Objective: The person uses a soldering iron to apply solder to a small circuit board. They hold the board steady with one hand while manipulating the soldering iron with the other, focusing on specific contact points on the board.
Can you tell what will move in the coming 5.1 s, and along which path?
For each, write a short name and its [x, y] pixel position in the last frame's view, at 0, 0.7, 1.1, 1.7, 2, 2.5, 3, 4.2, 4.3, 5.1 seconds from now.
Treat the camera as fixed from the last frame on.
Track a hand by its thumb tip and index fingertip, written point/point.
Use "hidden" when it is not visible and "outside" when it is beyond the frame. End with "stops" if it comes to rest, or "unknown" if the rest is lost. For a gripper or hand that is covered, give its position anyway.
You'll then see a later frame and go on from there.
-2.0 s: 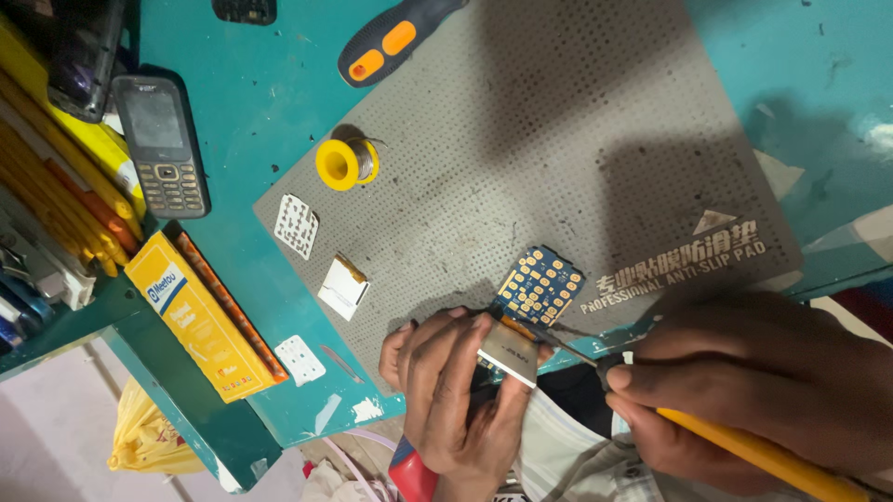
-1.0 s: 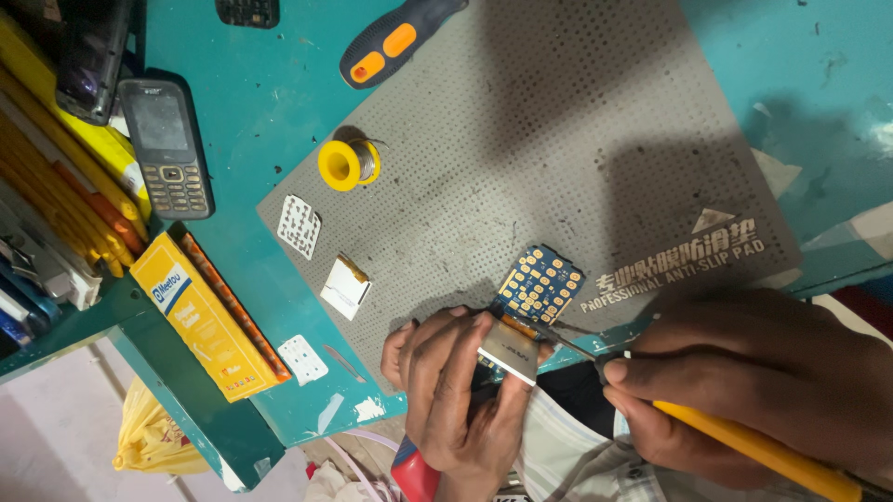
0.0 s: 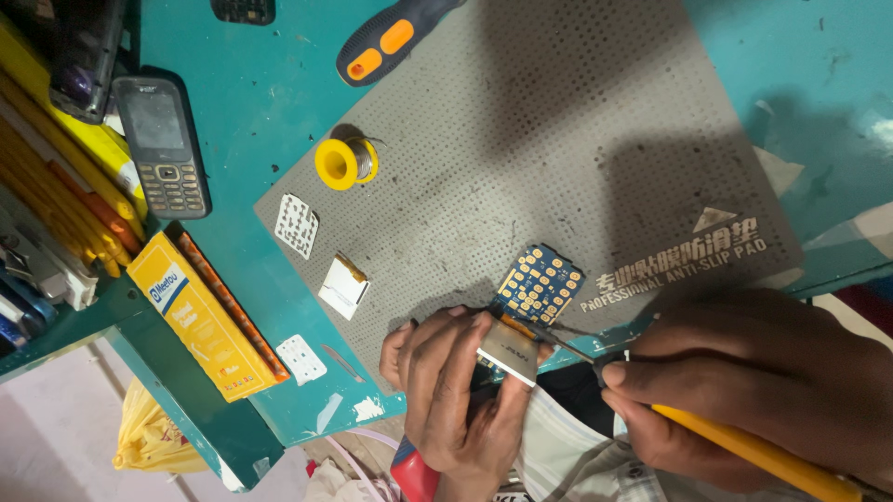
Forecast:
yellow-handled soldering iron: [667, 410] [664, 405] [667, 404] [663, 404] [660, 403] [658, 402] [663, 400] [655, 395] [657, 398] [629, 390]
blue circuit board with attached white display: [527, 303] [527, 301] [529, 299] [526, 300] [527, 300] [523, 301] [524, 301] [506, 309] [510, 307] [520, 318]
left hand: [542, 351]/[479, 326] [550, 353]/[481, 324] [550, 353]/[471, 314] [547, 365]/[465, 293] [545, 365]/[463, 289] [543, 366]/[452, 290] [544, 367]/[457, 297] [532, 362]/[467, 326] [529, 366]/[469, 325] [506, 356]/[487, 335]
right hand: [613, 409]/[612, 375] [612, 406]/[610, 369] [621, 419]/[610, 371] [618, 406]/[612, 372] [618, 442]/[590, 382] [619, 410]/[615, 372] [665, 429]/[623, 374] [637, 412]/[638, 366] [632, 409]/[635, 365] [618, 411]/[623, 364]

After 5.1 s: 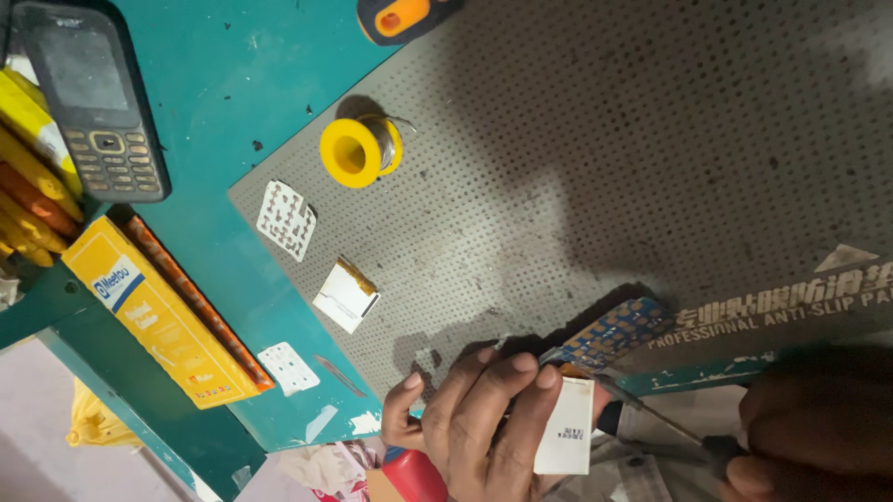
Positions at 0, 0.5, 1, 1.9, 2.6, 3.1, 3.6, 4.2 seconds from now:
left hand: [568, 398]/[547, 372] [587, 408]/[539, 368] [565, 410]/[538, 365] [583, 414]/[540, 361] [602, 400]/[532, 358] stops
right hand: [716, 483]/[738, 435] [708, 471]/[727, 423] [707, 470]/[728, 420] [698, 477]/[719, 427] [701, 484]/[725, 431] [704, 498]/[726, 446] [699, 499]/[718, 449] unknown

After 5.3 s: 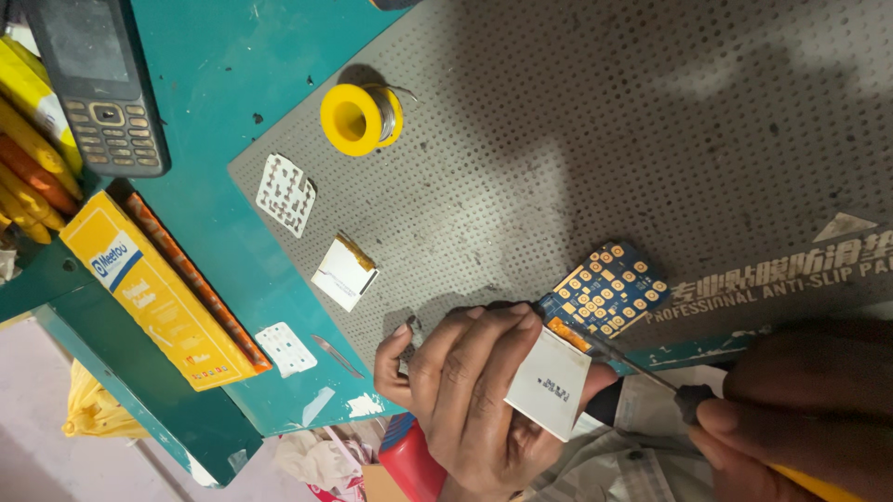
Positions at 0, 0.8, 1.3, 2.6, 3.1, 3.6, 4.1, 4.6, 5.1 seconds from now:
left hand: [593, 380]/[527, 328] [588, 380]/[527, 323] [589, 378]/[526, 323] [581, 379]/[527, 321] [580, 380]/[527, 320] [574, 383]/[528, 319] [575, 382]/[529, 321] stops

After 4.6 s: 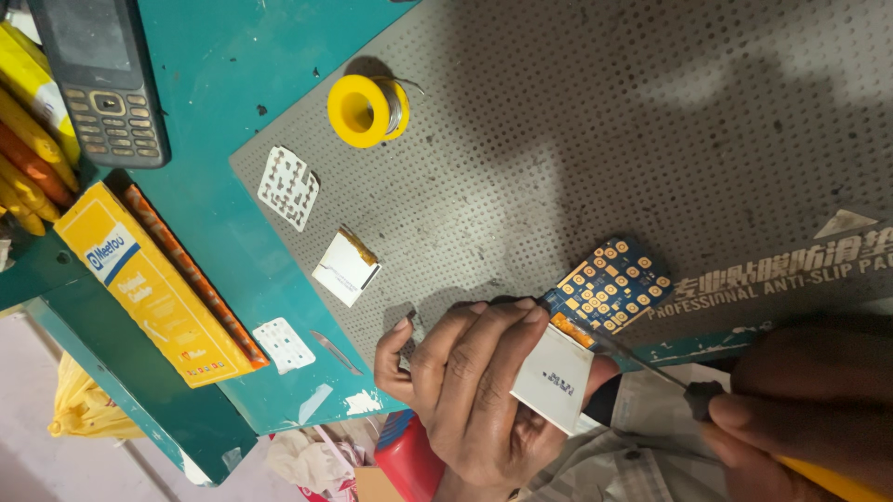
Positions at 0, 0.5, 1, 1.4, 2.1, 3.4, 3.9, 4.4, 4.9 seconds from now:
yellow-handled soldering iron: [739, 423] [743, 423] [743, 422] [743, 421] [745, 428] [747, 426] [753, 428] [769, 422] [813, 437]
blue circuit board with attached white display: [589, 303] [590, 303] [590, 304] [590, 304] [591, 305] [590, 306] [590, 309] [580, 314] [592, 322]
left hand: [584, 381]/[533, 318] [586, 381]/[533, 321] [591, 376]/[535, 320] [598, 374]/[537, 321] [605, 373]/[537, 323] [609, 374]/[538, 325] [610, 374]/[537, 325] [603, 377]/[527, 332] [589, 382]/[535, 335]
right hand: [710, 471]/[721, 429] [711, 469]/[723, 429] [713, 468]/[721, 429] [715, 469]/[723, 427] [716, 465]/[725, 426] [725, 457]/[732, 420] [730, 451]/[734, 413] [746, 443]/[747, 406] [763, 413]/[787, 386]

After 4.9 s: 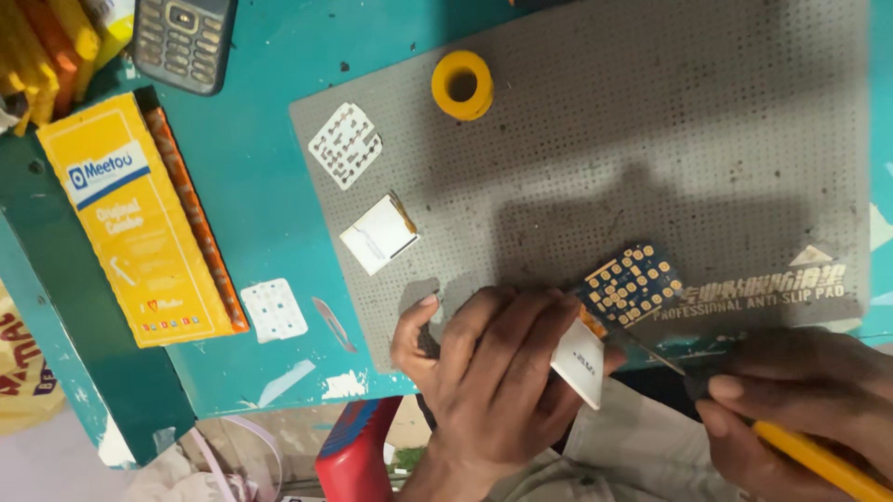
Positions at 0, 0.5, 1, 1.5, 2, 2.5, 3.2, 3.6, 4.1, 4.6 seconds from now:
yellow-handled soldering iron: [746, 420] [757, 406] [761, 402] [762, 402] [762, 404] [767, 408] stops
left hand: [591, 357]/[562, 304] [604, 354]/[561, 300] [600, 351]/[565, 297] [591, 348]/[569, 298] [572, 349]/[570, 297] stops
right hand: [707, 405]/[733, 376] [720, 394]/[764, 366] [720, 394]/[757, 366] [724, 385]/[766, 365] [722, 393]/[766, 365] [727, 392]/[766, 369] [726, 390]/[769, 371] [729, 389]/[776, 371] [731, 393]/[772, 373] [731, 393]/[768, 374]

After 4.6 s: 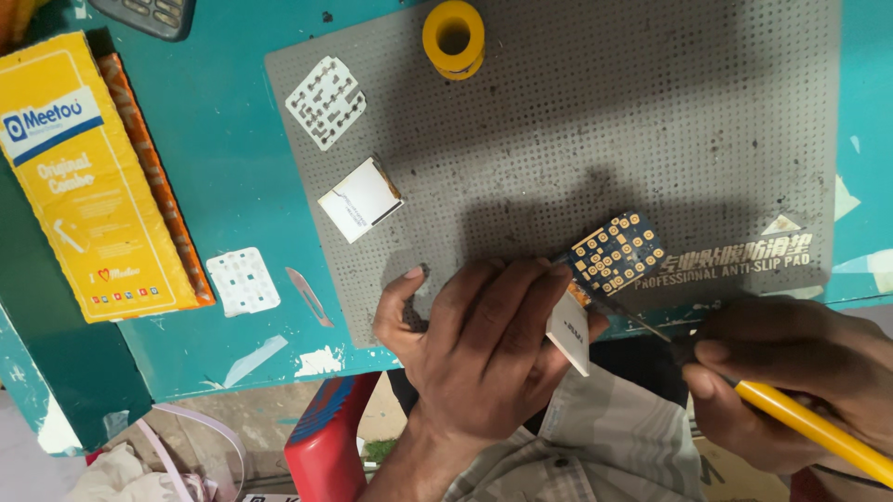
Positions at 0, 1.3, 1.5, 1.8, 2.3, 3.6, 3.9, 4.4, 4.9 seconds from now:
yellow-handled soldering iron: [727, 379] [729, 379] [741, 379] [824, 375] [809, 368] [809, 343] [802, 334] [802, 324] [794, 300]
blue circuit board with attached white display: [592, 268] [590, 268] [590, 271] [594, 288] [610, 348] [616, 355] [618, 350] [622, 344] [621, 335]
left hand: [547, 330]/[555, 273] [584, 326]/[552, 266] [595, 330]/[550, 269] [592, 339]/[552, 285] [587, 382]/[563, 349] [608, 412]/[583, 375] [609, 409]/[579, 371] [608, 399]/[590, 364] [604, 385]/[599, 365]
right hand: [693, 365]/[727, 344] [705, 370]/[742, 354] [714, 355]/[727, 345] [815, 365]/[770, 356] [796, 376]/[815, 346] [689, 358]/[732, 351] [690, 357]/[733, 352] [693, 353]/[734, 334] [691, 343]/[738, 313]

